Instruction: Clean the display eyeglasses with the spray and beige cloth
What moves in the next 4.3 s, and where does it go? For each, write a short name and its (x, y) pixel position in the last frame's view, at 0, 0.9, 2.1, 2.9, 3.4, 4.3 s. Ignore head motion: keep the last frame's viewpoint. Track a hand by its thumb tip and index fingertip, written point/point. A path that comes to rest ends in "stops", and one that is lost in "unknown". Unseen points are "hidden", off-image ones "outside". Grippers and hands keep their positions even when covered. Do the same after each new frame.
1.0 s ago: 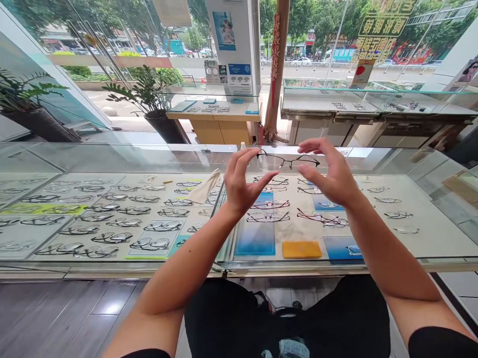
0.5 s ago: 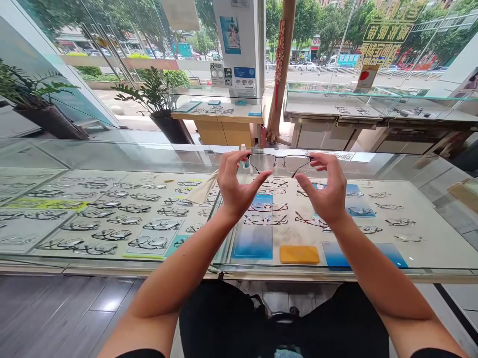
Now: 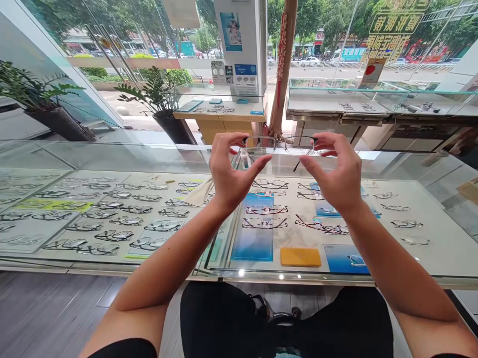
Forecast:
black half-rim eyeglasses: (280, 145) (275, 108) (276, 103) (277, 103) (276, 100) (273, 104)
left hand: (272, 155)/(249, 136) (259, 123)/(240, 98) (258, 123)/(234, 97) (261, 124)/(232, 90) (256, 123)/(234, 83) (262, 119)/(235, 94)
right hand: (299, 157)/(311, 136) (300, 124)/(310, 103) (310, 120)/(309, 92) (307, 124)/(312, 90) (307, 120)/(314, 85) (303, 120)/(306, 90)

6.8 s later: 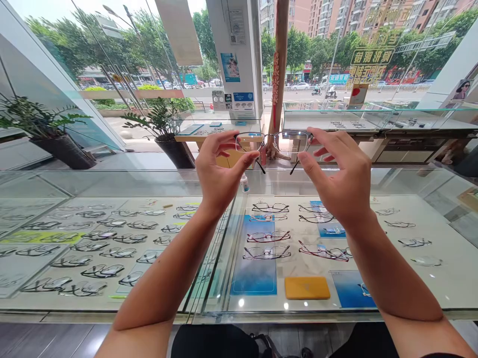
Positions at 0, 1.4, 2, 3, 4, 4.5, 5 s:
black half-rim eyeglasses: (273, 141) (272, 147) (277, 146) (286, 157) (291, 155) (286, 162) (323, 197)
left hand: (260, 154)/(240, 134) (262, 161)/(234, 131) (268, 163)/(243, 132) (283, 172)/(266, 143) (278, 168)/(267, 154) (290, 167)/(283, 172) (300, 188)/(296, 194)
right hand: (303, 154)/(301, 130) (319, 145)/(307, 137) (321, 138)/(305, 136) (299, 158)/(293, 163) (297, 156)/(293, 161) (285, 168)/(275, 169) (331, 155)/(329, 159)

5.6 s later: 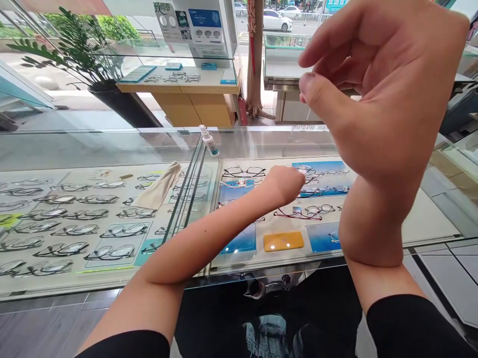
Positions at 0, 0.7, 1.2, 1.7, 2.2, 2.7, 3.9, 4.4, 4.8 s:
black half-rim eyeglasses: (312, 193) (296, 199) stops
thin metal-frame eyeglasses with lens sticker: (317, 182) (317, 182) (308, 179) (309, 172) (270, 62) (272, 46) (228, 73) (189, 58) (150, 23)
left hand: (295, 187)/(293, 190) (296, 189)/(295, 192) (292, 185)/(293, 191) (298, 171)/(302, 173) (250, 90)/(273, 75) (261, 78)/(261, 74) (241, 91)/(229, 105) (194, 49)/(186, 68) (171, 35)/(171, 58)
right hand: (316, 77)/(300, 80) (310, 81)/(294, 82) (317, 86)/(295, 78) (308, 88)/(295, 92) (291, 78)/(291, 95) (270, 85)/(276, 98) (230, 98)/(250, 118) (255, 107)/(261, 113) (231, 126)/(243, 146)

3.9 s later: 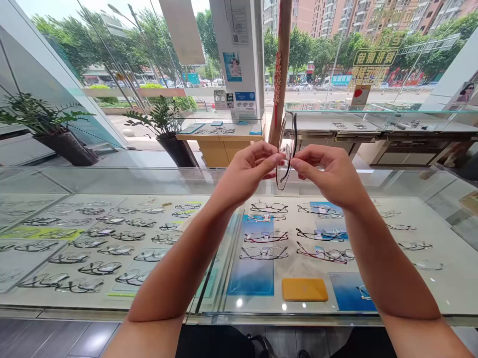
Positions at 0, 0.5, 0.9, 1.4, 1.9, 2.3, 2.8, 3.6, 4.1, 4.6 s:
thin metal-frame eyeglasses with lens sticker: (287, 151) (264, 142) (251, 130) (266, 135) (270, 140) (275, 143) (279, 147) (316, 143) (331, 180) (311, 191)
small white spray bottle: (247, 182) (247, 182) (247, 182) hidden hidden hidden hidden hidden (244, 178) (249, 199)
left hand: (290, 157)/(278, 162) (264, 136)/(254, 142) (254, 130)/(247, 137) (272, 140)/(263, 146) (275, 145)/(268, 149) (274, 147)/(269, 151) (277, 154)/(274, 158) (274, 151)/(274, 152) (255, 181)/(250, 177) (251, 184)/(255, 202)
right hand: (285, 162)/(291, 170) (294, 163)/(297, 166) (277, 174)/(281, 186) (282, 165)/(282, 168) (278, 171)/(267, 155) (276, 174)/(273, 145) (302, 153)/(305, 123) (282, 166)/(274, 161) (313, 190)/(302, 193) (298, 200)/(290, 205)

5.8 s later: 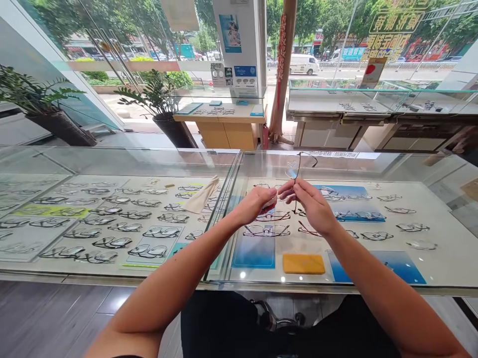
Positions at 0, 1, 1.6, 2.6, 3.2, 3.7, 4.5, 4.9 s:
thin metal-frame eyeglasses with lens sticker: (297, 179) (304, 178) (304, 178) (303, 178) (305, 178) (307, 175) stops
small white spray bottle: (269, 200) hidden (180, 169) stops
beige cleaning cloth: (201, 197) (201, 197) (201, 197) (209, 189) (209, 181) (245, 180) (288, 206) (294, 210)
right hand: (293, 184)/(282, 195) (299, 181)/(287, 189) (299, 182)/(287, 190) (298, 183)/(285, 191) (299, 182)/(286, 190) (303, 179)/(289, 188) (299, 181)/(288, 190) (303, 178)/(292, 187)

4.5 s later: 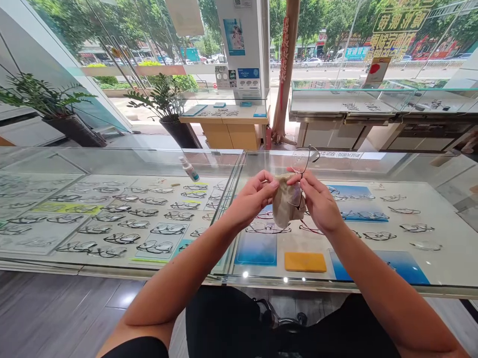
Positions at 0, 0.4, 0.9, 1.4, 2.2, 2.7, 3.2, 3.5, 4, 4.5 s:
thin metal-frame eyeglasses with lens sticker: (305, 172) (308, 171) (304, 173) (304, 174) (299, 174) (298, 176) (289, 175) (296, 179) stops
beige cleaning cloth: (287, 201) (294, 204) (290, 209) (292, 209) (288, 206) (286, 202) (282, 202) (283, 206) (284, 204) (277, 206)
left hand: (284, 182)/(272, 189) (291, 192)/(281, 196) (297, 193)/(283, 191) (295, 191)/(289, 201) (294, 188)/(295, 195) (298, 196)/(297, 188) (293, 192)/(288, 188) (296, 198)/(289, 196) (295, 198)/(288, 196) (293, 201)/(288, 195)
right hand: (299, 178)/(288, 187) (302, 176)/(292, 184) (300, 179)/(291, 186) (299, 179)/(290, 187) (294, 181)/(287, 187) (295, 180)/(290, 186) (296, 181)/(293, 178) (294, 180)/(290, 183) stops

